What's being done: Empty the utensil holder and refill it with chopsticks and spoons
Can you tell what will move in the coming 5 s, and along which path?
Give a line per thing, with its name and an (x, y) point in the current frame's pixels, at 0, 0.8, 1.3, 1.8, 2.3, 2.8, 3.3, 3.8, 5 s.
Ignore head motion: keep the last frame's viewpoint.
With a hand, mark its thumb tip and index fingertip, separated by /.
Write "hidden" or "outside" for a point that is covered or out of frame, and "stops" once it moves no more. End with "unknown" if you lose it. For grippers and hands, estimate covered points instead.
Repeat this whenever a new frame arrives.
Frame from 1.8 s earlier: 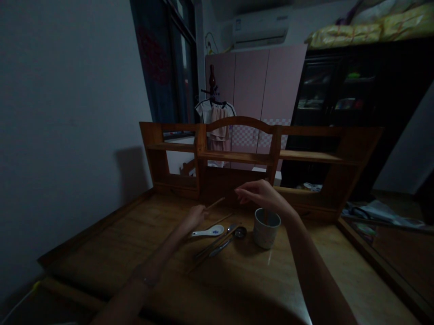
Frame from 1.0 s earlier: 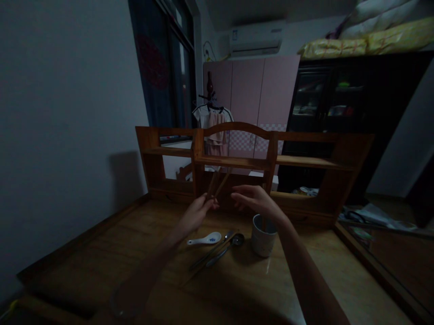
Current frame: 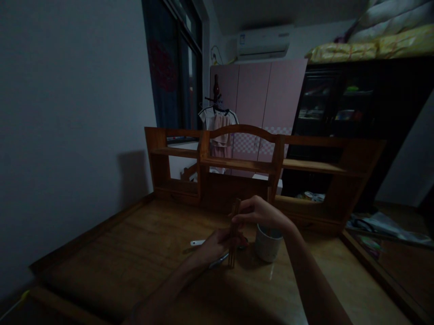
single wooden chopstick: hidden hidden hidden hidden (210, 260) (215, 223) (232, 233) hidden hidden
left hand: (241, 238)/(247, 243) (241, 242)/(248, 247) (241, 242)/(248, 247) (239, 243)/(242, 241) (223, 250)/(223, 249) (221, 219)/(218, 220) (235, 234)/(234, 231) (238, 240)/(239, 235) (239, 238)/(239, 235)
right hand: (234, 221)/(234, 222) (233, 220)/(231, 218) (233, 218)/(233, 220) (233, 220)/(235, 223) (233, 222)/(235, 224) (235, 219)/(237, 222) (236, 219)/(240, 222) (234, 220)/(240, 224) (238, 210)/(237, 212)

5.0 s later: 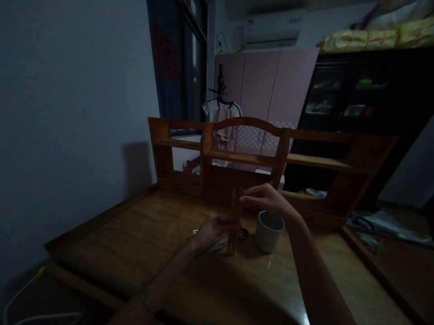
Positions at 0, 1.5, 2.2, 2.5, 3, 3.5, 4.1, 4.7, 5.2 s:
pair of wooden chopsticks: (235, 223) (273, 200) (269, 207) (268, 207) (249, 215) (255, 229) (260, 239) (264, 221) (291, 200)
pair of wooden chopsticks: hidden (235, 221) (215, 225) (209, 226) (199, 228) stops
right hand: (241, 201)/(239, 204) (273, 184)/(272, 185) (285, 186)/(281, 186) (281, 186)/(277, 188) (258, 184)/(255, 184) (261, 197)/(261, 198) (262, 217)/(262, 219) (268, 205)/(268, 209) (318, 185)/(316, 189)

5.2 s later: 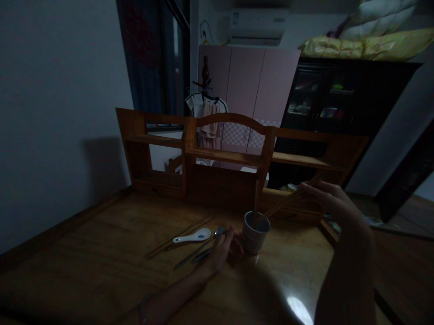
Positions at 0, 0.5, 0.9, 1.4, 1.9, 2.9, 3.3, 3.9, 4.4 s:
pair of wooden chopsticks: (279, 206) (269, 210) (265, 214) (264, 212) (265, 212) (258, 214) stops
pair of wooden chopsticks: (180, 236) (180, 236) (180, 236) (180, 236) (180, 236) (183, 229) (191, 229) (221, 227) (229, 222)
left hand: (233, 226)/(245, 239) (234, 230)/(247, 244) (235, 231)/(246, 245) (236, 230)/(247, 247) (237, 230)/(248, 249) (196, 227)/(194, 222) unknown
right hand: (303, 185)/(300, 189) (272, 196)/(273, 200) (267, 200)/(270, 203) (266, 202)/(265, 205) (264, 207)/(264, 211) (319, 169)/(312, 187) (309, 169)/(304, 186) (232, 201)/(230, 198) (233, 198)/(234, 200)

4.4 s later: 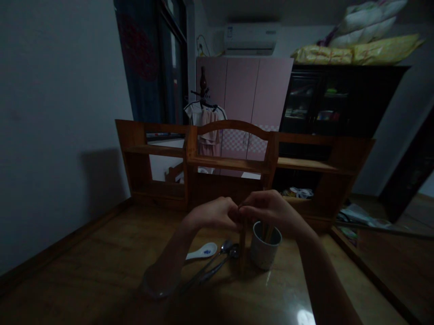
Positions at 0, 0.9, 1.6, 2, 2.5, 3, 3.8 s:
pair of wooden chopsticks: (243, 241) (244, 244) (247, 244) (248, 245) stops
left hand: (242, 231)/(242, 229) (249, 238)/(244, 237) (254, 236)/(246, 237) (254, 235)/(249, 236) (260, 237)/(254, 237) stops
right hand: (243, 211)/(244, 212) (247, 218)/(249, 216) (247, 217)/(258, 217) (251, 217)/(262, 216) (256, 219)/(264, 215) stops

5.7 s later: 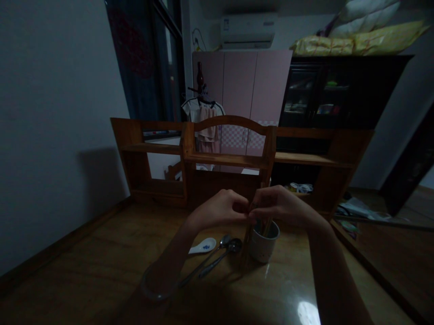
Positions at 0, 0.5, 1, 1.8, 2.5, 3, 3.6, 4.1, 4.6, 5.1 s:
pair of wooden chopsticks: (247, 238) (243, 236) (245, 238) (237, 231) (245, 236) stops
left hand: (257, 222)/(249, 222) (256, 228)/(244, 228) (258, 231)/(252, 229) (252, 216)/(248, 217) (254, 222)/(252, 219) (252, 227)/(243, 226) stops
right hand: (251, 216)/(254, 214) (250, 216)/(253, 213) (251, 214)/(255, 212) (244, 202)/(249, 201) (246, 205)/(249, 204) (247, 212)/(249, 209) stops

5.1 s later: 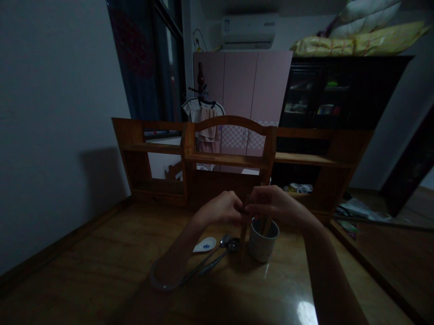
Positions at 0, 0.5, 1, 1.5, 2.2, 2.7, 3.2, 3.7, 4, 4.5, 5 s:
pair of wooden chopsticks: (243, 234) (244, 234) (243, 234) (242, 234) (243, 234) (242, 235) (243, 234) (243, 234) (243, 234) (244, 234) (257, 219)
left hand: (251, 222)/(242, 222) (252, 222)/(242, 222) (251, 220)/(239, 222) (251, 220)/(241, 221) (251, 228)/(242, 225) (248, 227)/(243, 224) (249, 229)/(241, 226) (251, 229)/(242, 226) (251, 228)/(242, 226) (251, 228)/(242, 226) (249, 217)/(244, 206)
right hand: (247, 209)/(252, 209) (247, 209)/(254, 209) (245, 208)/(250, 208) (243, 207)/(242, 203) (245, 210)/(244, 209) (245, 209)/(243, 207) (245, 210)/(245, 209) (244, 210)/(246, 209) (244, 211)/(245, 210) (245, 210)/(246, 209) (284, 190)/(282, 190)

